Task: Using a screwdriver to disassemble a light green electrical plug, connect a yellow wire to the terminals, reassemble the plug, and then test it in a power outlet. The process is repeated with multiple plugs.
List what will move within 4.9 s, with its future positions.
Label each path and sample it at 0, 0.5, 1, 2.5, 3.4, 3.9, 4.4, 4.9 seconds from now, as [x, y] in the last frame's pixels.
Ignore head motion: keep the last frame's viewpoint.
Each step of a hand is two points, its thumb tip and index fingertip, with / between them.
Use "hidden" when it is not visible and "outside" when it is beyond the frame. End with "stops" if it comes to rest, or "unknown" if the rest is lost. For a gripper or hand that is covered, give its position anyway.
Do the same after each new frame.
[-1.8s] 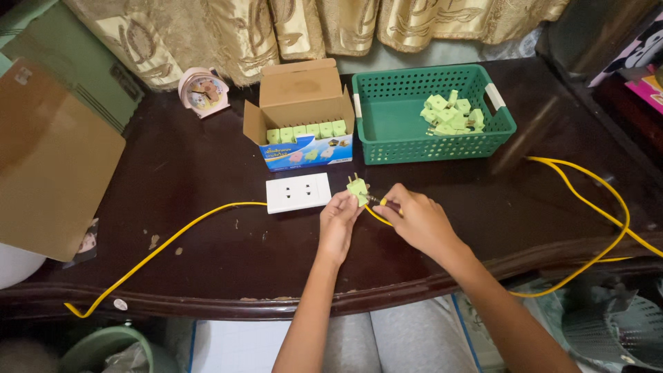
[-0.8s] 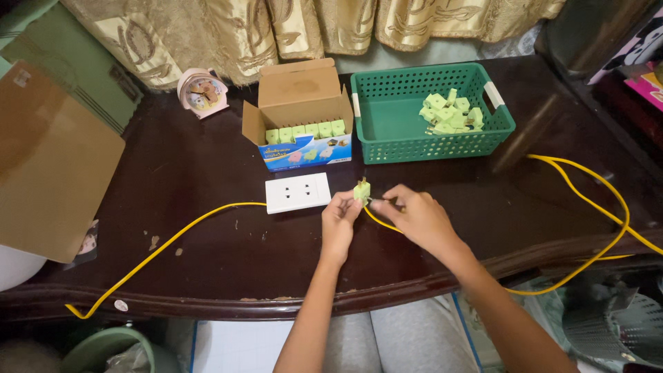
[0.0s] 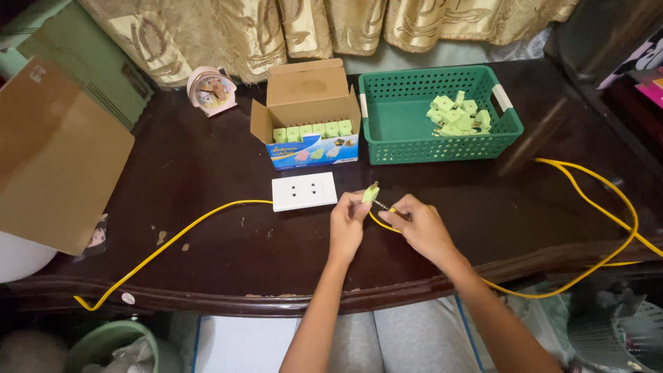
red and yellow screwdriver: [396, 211] [393, 214] [393, 215] [392, 212] [391, 212] [391, 212] [392, 215] [393, 225]
right hand: [387, 216]/[393, 215] [382, 221]/[395, 212] [379, 225]/[395, 206] [384, 212]/[392, 216] [393, 205]/[395, 228] [384, 210]/[387, 219] [380, 215]/[386, 218] [384, 199]/[380, 223]

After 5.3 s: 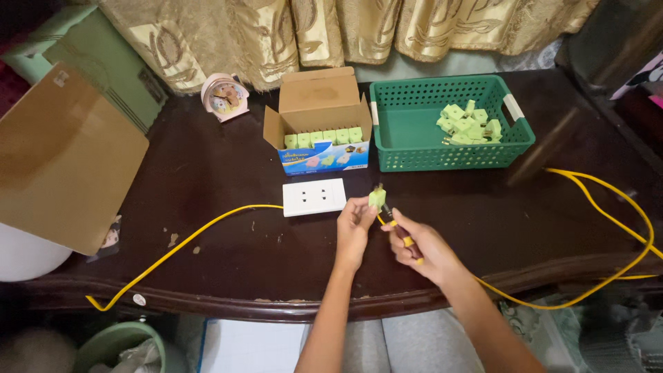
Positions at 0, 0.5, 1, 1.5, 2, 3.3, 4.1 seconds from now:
light green plug with yellow wire: [377, 198] [369, 196] [371, 198] [349, 193] [327, 182] stops
red and yellow screwdriver: [403, 235] [437, 187] [444, 188] stops
left hand: [373, 206]/[375, 198] [374, 201]/[369, 191] [379, 206]/[366, 187] [347, 207]/[312, 171] [338, 211]/[289, 181] stops
right hand: [395, 210]/[386, 229] [424, 192]/[428, 182] [394, 225]/[380, 240] [353, 187]/[352, 181] [318, 190]/[323, 181] stops

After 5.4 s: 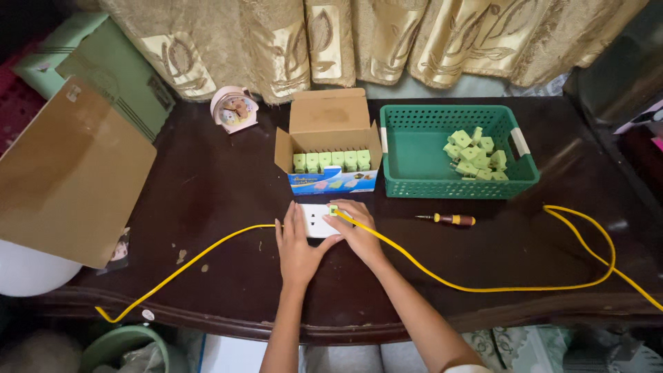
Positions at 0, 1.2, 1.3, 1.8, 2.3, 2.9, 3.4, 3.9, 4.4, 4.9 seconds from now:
light green plug with yellow wire: [333, 210] [334, 211] [333, 211] [334, 211] [334, 211] [333, 212] [334, 211] [333, 211] [333, 211] [345, 205]
right hand: [325, 218]/[328, 207] [325, 219]/[327, 208] [326, 219]/[327, 208] [327, 217]/[326, 208] [328, 217]/[326, 208] [327, 216]/[326, 207] [326, 216]/[327, 206] [326, 216]/[328, 204] [326, 217]/[328, 204] [337, 209]/[334, 198]

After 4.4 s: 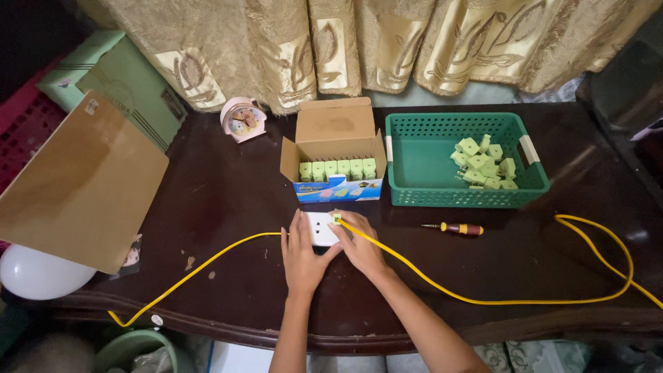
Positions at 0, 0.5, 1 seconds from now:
light green plug with yellow wire: [338, 220] [350, 213] [343, 217]
right hand: [330, 225]/[332, 213] [341, 217]/[339, 206] [336, 222]/[337, 211]

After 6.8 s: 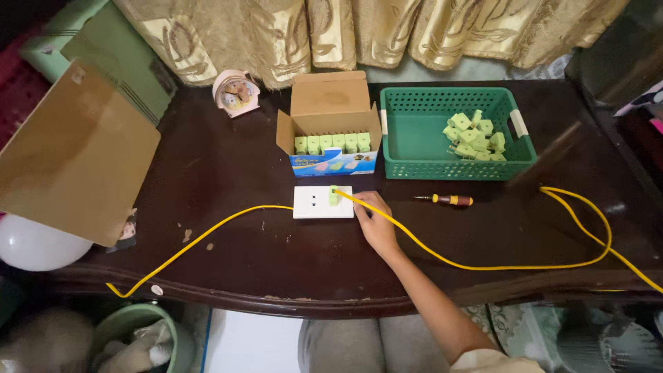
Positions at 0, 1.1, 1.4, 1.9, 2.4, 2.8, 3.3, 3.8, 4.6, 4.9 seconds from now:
left hand: outside/[126, 331] [343, 207]/[294, 187] [347, 213]/[296, 189] [348, 215]/[296, 188] [347, 216]/[297, 189] [347, 217]/[298, 189] [348, 219]/[297, 189] [349, 220]/[297, 189] [347, 219]/[297, 190] [343, 221]/[297, 190]
right hand: [356, 203]/[353, 199] [352, 205]/[349, 197] [349, 208]/[346, 192] [352, 207]/[344, 197] [352, 207]/[344, 197] [352, 207]/[344, 197] [352, 207]/[344, 198] [354, 208]/[345, 199] [341, 209]/[338, 196] [328, 204]/[330, 189]

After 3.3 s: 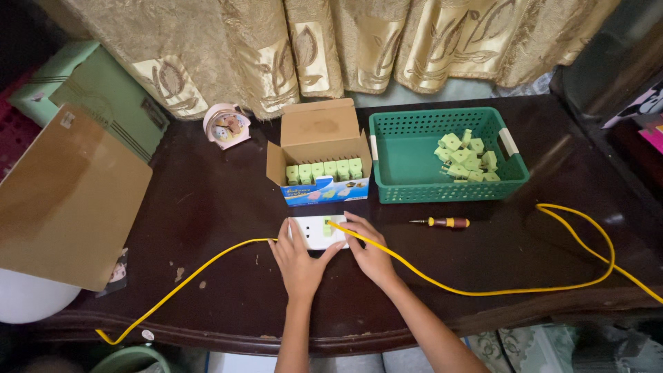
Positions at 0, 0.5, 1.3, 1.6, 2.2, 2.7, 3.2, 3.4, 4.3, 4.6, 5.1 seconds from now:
right hand: [348, 234]/[339, 225] [350, 234]/[340, 225] [336, 237]/[333, 223] [323, 232]/[324, 216] [320, 228]/[321, 216] [319, 231]/[322, 217] [318, 232]/[323, 217] [318, 230]/[322, 214] [317, 230]/[324, 213] [316, 229]/[325, 210] [327, 223]/[328, 204]

